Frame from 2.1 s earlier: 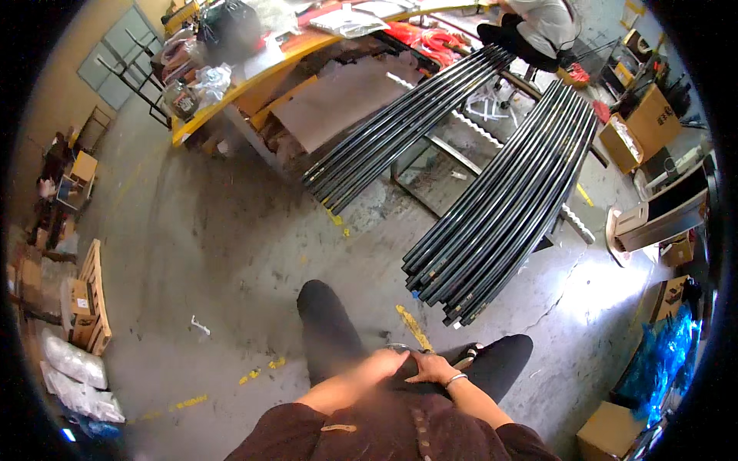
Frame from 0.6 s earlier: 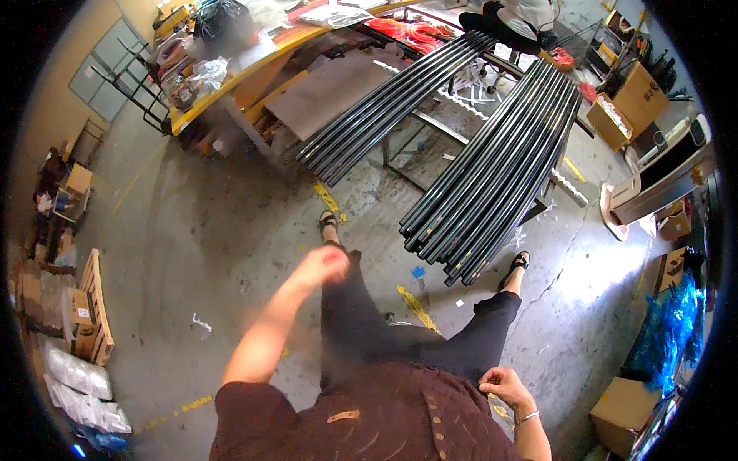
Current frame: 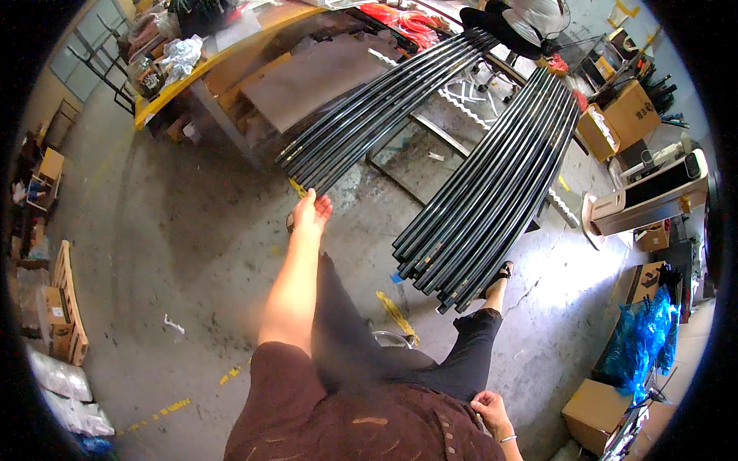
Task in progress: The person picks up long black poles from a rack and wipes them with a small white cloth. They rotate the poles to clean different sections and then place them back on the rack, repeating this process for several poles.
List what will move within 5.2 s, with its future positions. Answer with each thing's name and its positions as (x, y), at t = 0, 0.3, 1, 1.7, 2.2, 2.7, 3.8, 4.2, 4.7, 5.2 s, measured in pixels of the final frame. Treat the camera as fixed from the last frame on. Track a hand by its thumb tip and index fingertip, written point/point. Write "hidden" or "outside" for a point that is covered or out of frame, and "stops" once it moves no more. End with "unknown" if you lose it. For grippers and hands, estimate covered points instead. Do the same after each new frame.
black pole with gold lettering: (394, 120) (398, 125) (410, 128) (410, 129) (407, 132) (405, 134) (406, 130) (428, 127) (468, 175) (445, 326)
left hand: (311, 189)/(315, 193) (320, 196)/(318, 193) (334, 208)/(328, 200) (333, 208)/(327, 201) (328, 205)/(333, 204) (333, 205)/(337, 209) (353, 203)/(334, 192) (369, 211)/(352, 210) (351, 292)/(336, 287) (325, 356)/(314, 351)

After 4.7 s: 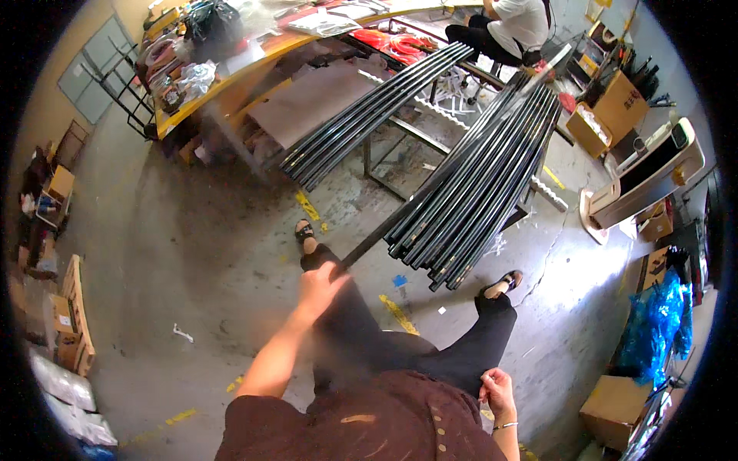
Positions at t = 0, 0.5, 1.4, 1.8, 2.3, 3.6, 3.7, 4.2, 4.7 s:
black pole with gold lettering: (447, 165) (439, 316) (424, 322) (431, 327) (422, 324) (414, 320) (418, 316) (433, 314) (438, 315)
left hand: (348, 276)/(335, 273) (324, 336)/(313, 329) (403, 343)/(404, 305) (422, 342)/(412, 330) (411, 341)/(399, 326) (343, 358)/(351, 345) (349, 354)/(354, 350) (391, 345)/(380, 347) (403, 344)/(396, 347)
right hand: (486, 375)/(486, 377) (616, 301)/(594, 275) (491, 303)/(475, 294) (480, 314)/(464, 301) (501, 302)/(492, 295) (476, 284)/(469, 278) (483, 279)/(475, 275) (472, 275)/(483, 265) (503, 250)/(507, 243)

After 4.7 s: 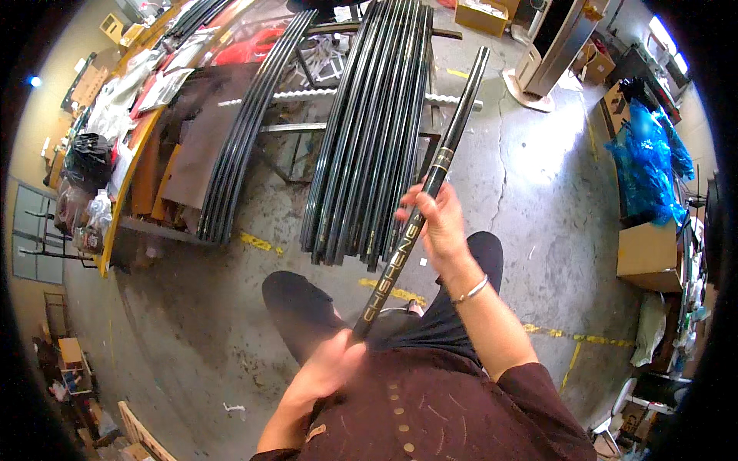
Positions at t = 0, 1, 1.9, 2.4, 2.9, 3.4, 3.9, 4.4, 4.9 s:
left hand: (361, 344)/(359, 348) (369, 325)/(365, 331) (370, 333)/(368, 340) (371, 325)/(359, 318) (367, 329)/(354, 323) (368, 328)/(355, 322) (370, 328)/(369, 334) stops
right hand: (406, 207)/(415, 192) (381, 247)/(391, 220) (414, 201)/(422, 184) (365, 275)/(376, 246) (363, 297)/(372, 258) (382, 249)/(395, 215) (400, 218)/(410, 194) (379, 266)/(386, 236) (369, 286)/(376, 251)

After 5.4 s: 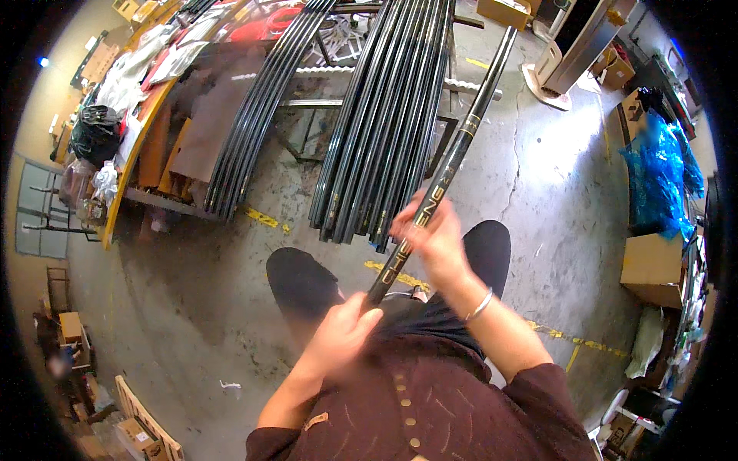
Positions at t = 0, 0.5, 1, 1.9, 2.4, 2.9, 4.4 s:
left hand: (377, 314)/(372, 310) (376, 311)/(363, 307) (378, 304)/(364, 302) (374, 301)/(363, 297) (369, 310)/(368, 318) (366, 326)/(368, 331) (349, 325)/(339, 318)
right hand: (404, 225)/(413, 202) (436, 171)/(448, 162) (398, 213)/(409, 200) (369, 268)/(383, 229) (404, 201)/(417, 172) (429, 172)/(439, 157) (447, 202)/(468, 164)

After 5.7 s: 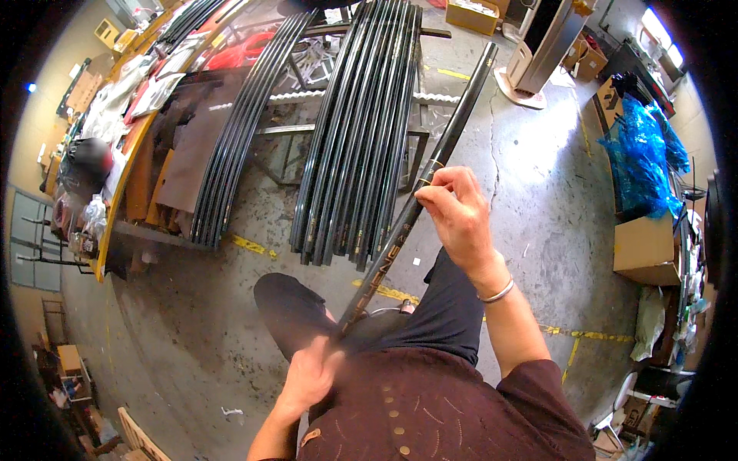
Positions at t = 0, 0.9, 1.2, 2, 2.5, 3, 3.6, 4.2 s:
black pole with gold lettering: (361, 298) (356, 299) (353, 299) (351, 298) (348, 301) (346, 302) (339, 303) (323, 295)
left hand: (339, 353)/(328, 351) (344, 350)/(335, 351) (344, 349)/(338, 347) (342, 346)/(341, 341) (344, 344)/(343, 341) (345, 340)/(344, 338) (342, 331)/(339, 336) (328, 316)/(329, 322)
right hand: (428, 200)/(428, 192) (394, 249)/(399, 248) (390, 258)/(397, 257) (381, 266)/(386, 267) (376, 281)/(381, 282) (373, 292)/(376, 292) (369, 309)/(371, 309) (361, 333)/(358, 330)

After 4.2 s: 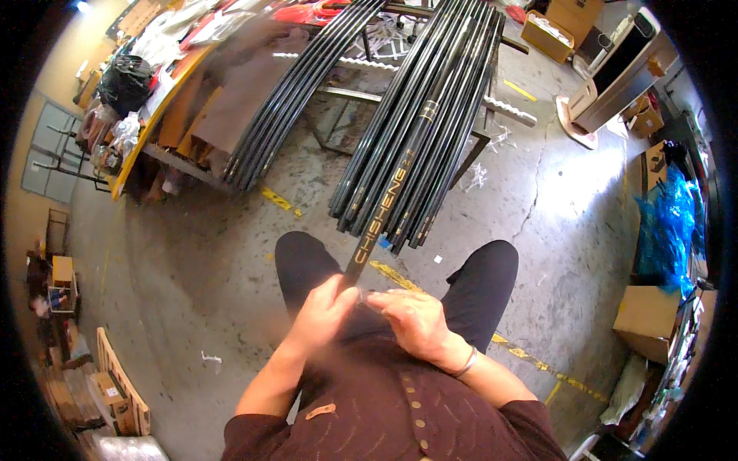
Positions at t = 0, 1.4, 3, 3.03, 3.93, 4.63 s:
black pole with gold lettering: (355, 267) (375, 273) (381, 270) (381, 270) (377, 275) (379, 279)
left hand: (354, 290)/(351, 297) (371, 288)/(360, 282) (376, 288)/(363, 284) (377, 288)/(364, 284) (380, 289)/(367, 284) (378, 298)/(369, 292)
right hand: (385, 315)/(384, 311) (379, 280)/(384, 283) (383, 279)/(392, 278) (384, 279)/(392, 278) (389, 275)/(395, 275) (427, 245)/(432, 246)

